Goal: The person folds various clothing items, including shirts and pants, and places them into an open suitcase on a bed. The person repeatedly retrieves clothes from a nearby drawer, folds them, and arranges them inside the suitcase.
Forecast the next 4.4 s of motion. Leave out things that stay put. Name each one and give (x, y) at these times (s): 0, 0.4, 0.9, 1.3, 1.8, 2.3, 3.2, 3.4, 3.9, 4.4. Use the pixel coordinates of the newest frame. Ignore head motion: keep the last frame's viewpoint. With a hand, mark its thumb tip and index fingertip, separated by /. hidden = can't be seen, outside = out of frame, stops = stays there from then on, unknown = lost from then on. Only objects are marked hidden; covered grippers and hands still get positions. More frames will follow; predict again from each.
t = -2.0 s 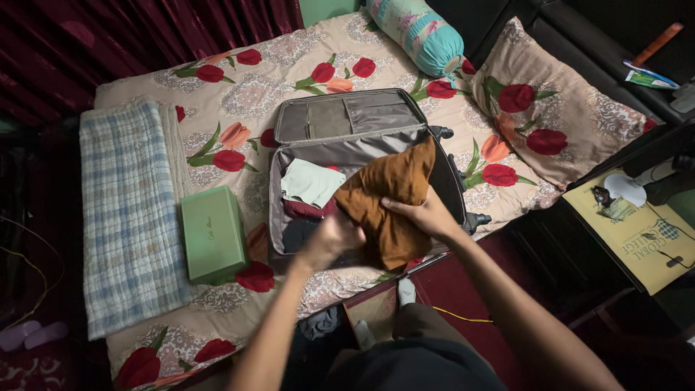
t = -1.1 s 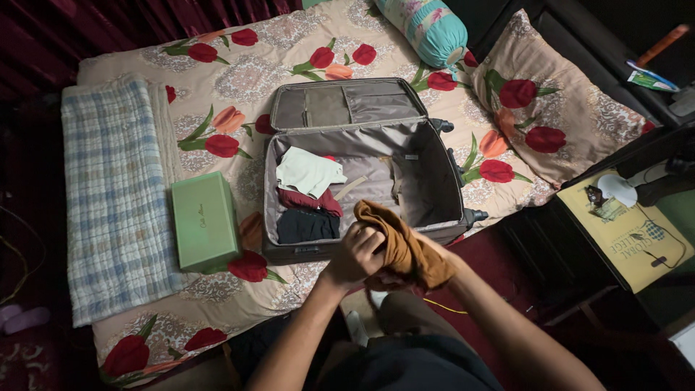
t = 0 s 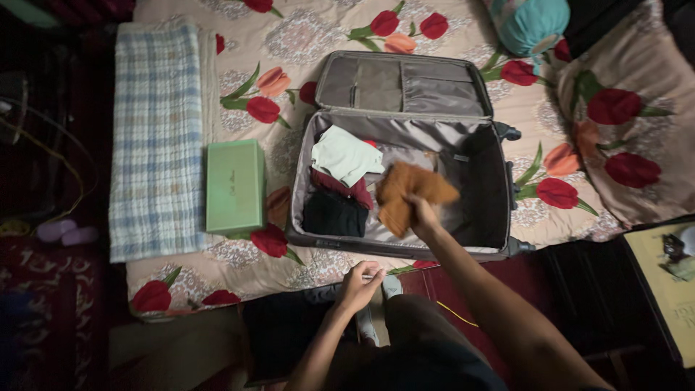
rust-brown garment: (410, 194) (340, 193) outside stops
navy printed T-shirt: hidden hidden (258, 352) (258, 352) (258, 352) (258, 352) (332, 339) (356, 375) outside outside
left hand: (384, 273)/(376, 265) (377, 277)/(372, 274) (353, 306)/(353, 305) (343, 322)/(344, 320) (312, 311)/(313, 310) (296, 312)/(296, 308) (325, 344)/(326, 325) (349, 375)/(357, 353) outside outside
right hand: (406, 195)/(401, 193) (353, 201)/(362, 197) (376, 269)/(375, 268) (373, 303)/(370, 302) (380, 317)/(377, 315) (365, 316)/(363, 314) (357, 348)/(358, 338) (374, 359)/(361, 346) outside outside

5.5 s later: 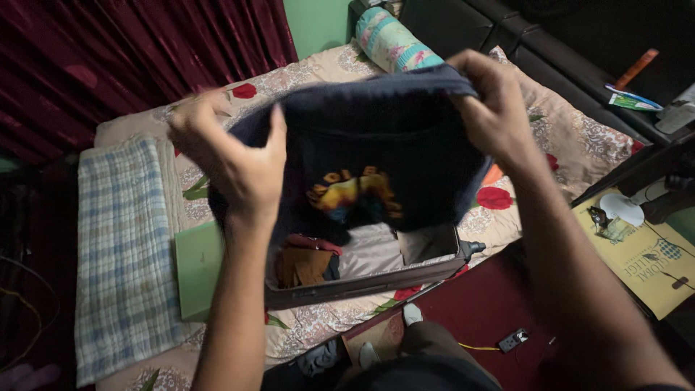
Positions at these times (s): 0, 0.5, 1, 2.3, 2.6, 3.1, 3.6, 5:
navy printed T-shirt: (353, 163) (410, 154) (373, 173) (395, 183) (432, 312) (432, 310) (404, 293) (395, 295)
left hand: (280, 119)/(245, 113) (329, 142)/(325, 144) (269, 72)/(277, 102) (359, 243)/(386, 251) (377, 304)/(434, 300) (360, 315)/(419, 277) (356, 213)/(336, 222) (374, 289)/(363, 271)
right hand: (448, 82)/(441, 84) (478, 70)/(472, 71) (495, 107)/(500, 112) (388, 81)/(380, 66) (400, 273)/(378, 266) (415, 304)/(395, 298) (420, 322)/(401, 317) (434, 279)/(401, 289)

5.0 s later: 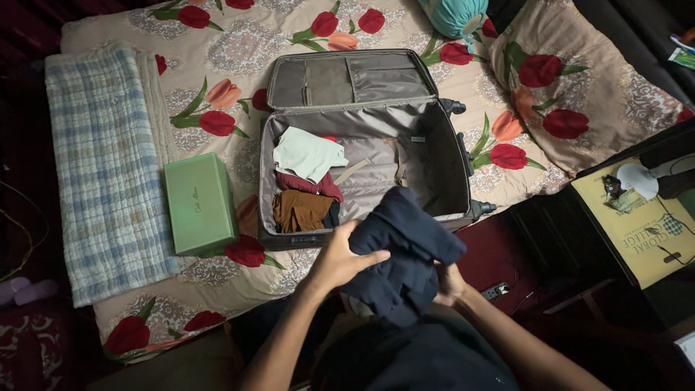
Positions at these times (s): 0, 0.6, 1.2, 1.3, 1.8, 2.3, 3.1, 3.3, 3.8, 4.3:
navy printed T-shirt: (400, 255) (397, 244) (346, 174) (324, 177) (292, 188) (289, 204) (286, 211) (286, 214) (264, 218) (264, 218)
left hand: (386, 256)/(375, 232) (390, 253)/(364, 224) (359, 239)/(346, 229) (355, 238)/(342, 227) (303, 201)/(293, 188) (313, 230)/(307, 202) (311, 221)/(299, 201) (316, 223)/(301, 204) (327, 228)/(317, 228) (321, 229)/(315, 228)
right hand: (443, 246)/(405, 247) (403, 255)/(406, 237) (350, 176)/(351, 163) (327, 177)/(336, 163) (371, 210)/(371, 201) (339, 218)/(340, 203) (353, 238)/(343, 236) (350, 236)/(337, 232) (342, 241)/(339, 232) (348, 240)/(346, 234)

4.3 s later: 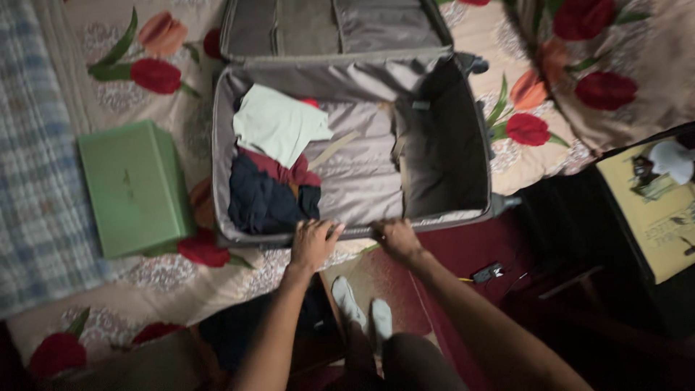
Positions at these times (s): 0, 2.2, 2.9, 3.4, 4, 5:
gray-blue garment: hidden (290, 264) outside outside outside outside
left hand: (342, 227)/(332, 223) (287, 288)/(281, 280) outside outside outside unknown
right hand: (376, 235)/(372, 225) (366, 246)/(367, 236) outside outside outside outside

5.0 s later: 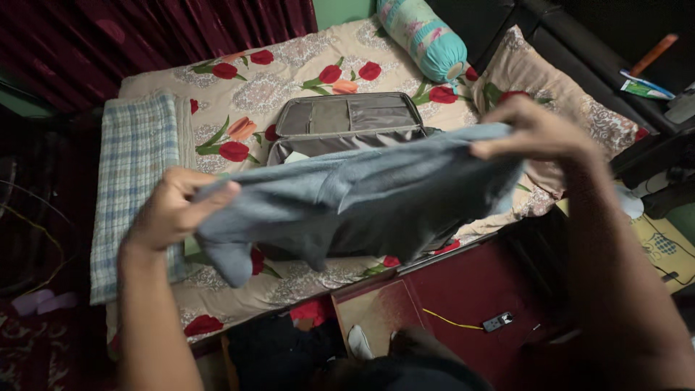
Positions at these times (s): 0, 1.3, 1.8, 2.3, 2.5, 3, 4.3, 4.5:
gray-blue garment: (364, 195) (345, 153) (362, 151) (356, 148) (357, 149) (330, 168) (331, 160) (328, 150)
left hand: (233, 182)/(223, 191) (229, 67)/(264, 81) (359, 119)/(373, 88) (327, 135)/(311, 92) (313, 107)/(311, 84) (293, 124)/(299, 97) (301, 103)/(284, 94) (278, 78)/(256, 83)
right hand: (481, 159)/(479, 148) (425, 55)/(405, 72) (368, 141)/(353, 72) (401, 112)/(379, 82) (393, 94)/(377, 63) (385, 135)/(372, 125) (400, 159)/(388, 142) (407, 107)/(410, 102)

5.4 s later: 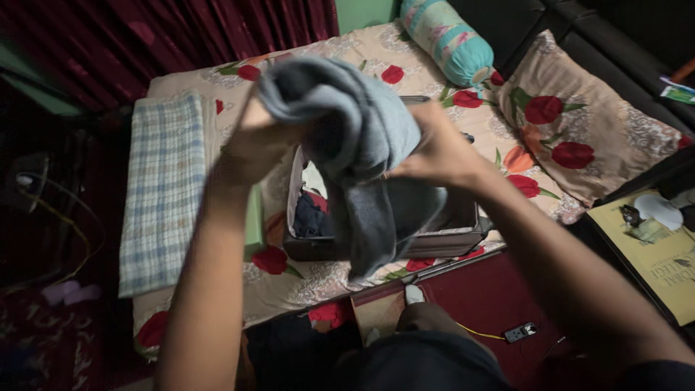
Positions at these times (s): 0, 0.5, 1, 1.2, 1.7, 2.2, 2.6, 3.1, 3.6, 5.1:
gray-blue garment: (364, 152) (412, 221) (424, 324) (424, 312) (397, 309) (444, 315) (468, 267) (355, 204) (319, 227) (319, 235)
left hand: (306, 103)/(310, 89) (400, 330)/(400, 266) (409, 389)/(416, 299) (414, 373)/(419, 281) (358, 248)/(361, 255) (435, 343)/(414, 285) (453, 273)/(427, 252) (346, 199)/(338, 201) (329, 230)/(323, 212) (317, 246)/(321, 216)
right hand: (368, 182)/(363, 138) (378, 152)/(401, 119) (412, 321)/(386, 295) (407, 320)/(385, 295) (413, 326)/(393, 301) (438, 306)/(418, 288) (474, 255)/(443, 256) (375, 213)/(368, 212) (333, 244)/(340, 232) (333, 264)/(336, 257)

